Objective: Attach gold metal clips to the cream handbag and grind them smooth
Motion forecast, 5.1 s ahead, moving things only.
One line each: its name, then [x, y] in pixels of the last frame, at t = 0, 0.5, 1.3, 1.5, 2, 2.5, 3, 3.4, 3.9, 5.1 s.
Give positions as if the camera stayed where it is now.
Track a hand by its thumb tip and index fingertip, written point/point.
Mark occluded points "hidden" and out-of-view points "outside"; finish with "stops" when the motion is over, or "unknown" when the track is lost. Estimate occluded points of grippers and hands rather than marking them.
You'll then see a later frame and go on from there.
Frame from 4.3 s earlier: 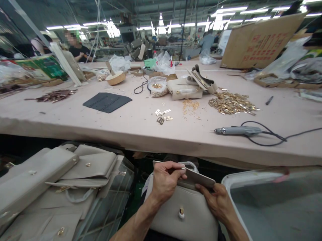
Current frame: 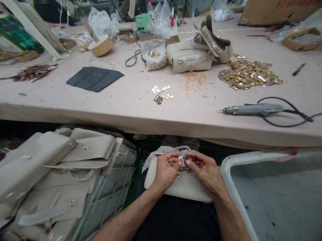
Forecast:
cream handbag: [181, 182] [179, 184] [177, 183] [176, 183] [176, 184] [177, 186] [179, 187] [179, 187] [180, 188] [173, 178]
gold metal clip: [186, 159] [183, 162] [180, 166] [177, 164] [175, 160] [179, 158] [180, 158] [177, 156] [183, 160] [183, 160]
left hand: [185, 162]/[182, 156] [184, 162]/[183, 156] [180, 159]/[182, 158] [179, 156]/[178, 158] [176, 156]/[178, 159] [180, 156]/[178, 161] [180, 158]/[179, 161] [181, 160]/[181, 164] [183, 162]/[184, 161] unknown
right hand: [187, 161]/[185, 155] [184, 158]/[184, 155] [179, 160]/[178, 158] [179, 162]/[179, 156] [179, 160]/[175, 161] [180, 155]/[178, 153] [182, 155]/[180, 153] [179, 155]/[181, 157] [184, 153]/[184, 153] [187, 159]/[186, 157]

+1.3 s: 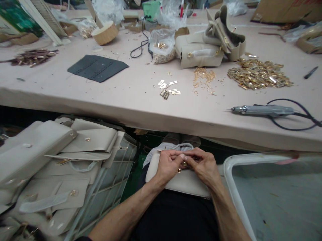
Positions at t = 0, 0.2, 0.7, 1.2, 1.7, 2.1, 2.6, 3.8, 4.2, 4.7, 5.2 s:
cream handbag: [181, 179] [180, 179] [180, 180] [181, 182] [183, 183] [183, 183] [184, 185] [178, 174] [176, 171] [178, 168] [178, 167]
gold metal clip: [185, 163] [182, 160] [181, 157] [184, 155] [185, 155] [182, 153] [188, 157] [188, 157] [191, 155] [179, 149] [179, 148]
right hand: [184, 157]/[183, 155] [184, 159]/[184, 152] [185, 157]/[180, 158] [186, 152]/[183, 150] [188, 152]/[186, 150] [185, 152]/[186, 154] [190, 151]/[189, 150] [193, 156]/[191, 154] [193, 153]/[191, 152] [182, 110]/[181, 105] [172, 103]/[172, 96]

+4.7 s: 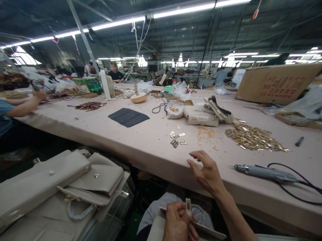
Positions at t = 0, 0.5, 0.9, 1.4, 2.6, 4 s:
cream handbag: [187, 234] [187, 232] [186, 234] [186, 237] outside outside
gold metal clip: hidden hidden hidden [179, 146] [188, 167] [190, 206]
left hand: [193, 208]/[188, 209] [193, 203]/[186, 208] [192, 203]/[190, 209] [194, 204]/[190, 209] [189, 202]/[192, 210] [193, 210]/[197, 215]
right hand: [190, 161]/[189, 157] [182, 153]/[182, 147] [178, 155]/[177, 149] [181, 150]/[179, 149] [187, 171]/[187, 167] [192, 200]/[192, 199]

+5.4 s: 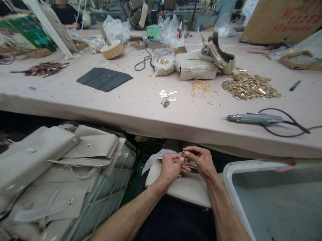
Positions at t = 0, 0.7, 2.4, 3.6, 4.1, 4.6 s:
cream handbag: [181, 185] [183, 189] [190, 170] hidden hidden [192, 166]
gray corded rotary tool: [255, 118] [255, 118] hidden [240, 95] stops
right hand: [185, 153]/[184, 151] [188, 159]/[184, 157] unknown

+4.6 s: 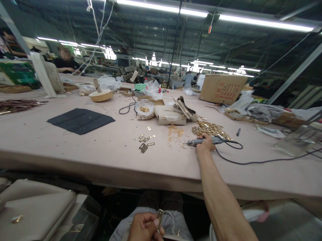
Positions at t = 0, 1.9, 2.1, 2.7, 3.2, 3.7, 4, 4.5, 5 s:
gray corded rotary tool: [206, 141] [213, 144] [213, 144] [212, 144] [213, 145] [213, 145] [210, 143] stops
right hand: [203, 135]/[208, 139] [212, 139]/[218, 144] [213, 138]/[218, 144] [212, 138]/[217, 143] [212, 139]/[217, 143] [213, 140]/[220, 145] [209, 137]/[215, 142] [205, 135]/[209, 139] [207, 135]/[210, 139]

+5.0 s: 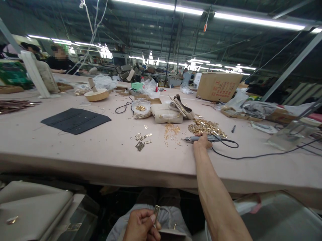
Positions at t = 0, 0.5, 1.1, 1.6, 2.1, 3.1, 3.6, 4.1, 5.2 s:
cream handbag: [168, 236] [168, 237] [166, 233] outside outside outside outside outside outside
gold metal clip: [157, 211] [157, 210] [156, 208] [156, 216] [156, 215] [157, 224] [159, 222] [160, 225] [159, 228]
gray corded rotary tool: [203, 139] [203, 139] [204, 138] [205, 177] [188, 195] [173, 196] [176, 195] [171, 194] [177, 204]
left hand: [158, 212]/[158, 221] [159, 212]/[158, 221] [157, 211]/[157, 221] [158, 213]/[158, 220] [160, 216]/[158, 222] [162, 219]/[160, 237] [164, 222]/[162, 237] [163, 227]/[164, 238] [161, 230]/[163, 238]
right hand: [203, 133]/[205, 136] [202, 134]/[206, 136] [203, 133]/[209, 137] [197, 166]/[203, 166] [175, 185]/[179, 185] [158, 195]/[161, 195] [158, 199]/[162, 197] [153, 197]/[157, 196] [162, 196]/[166, 196]

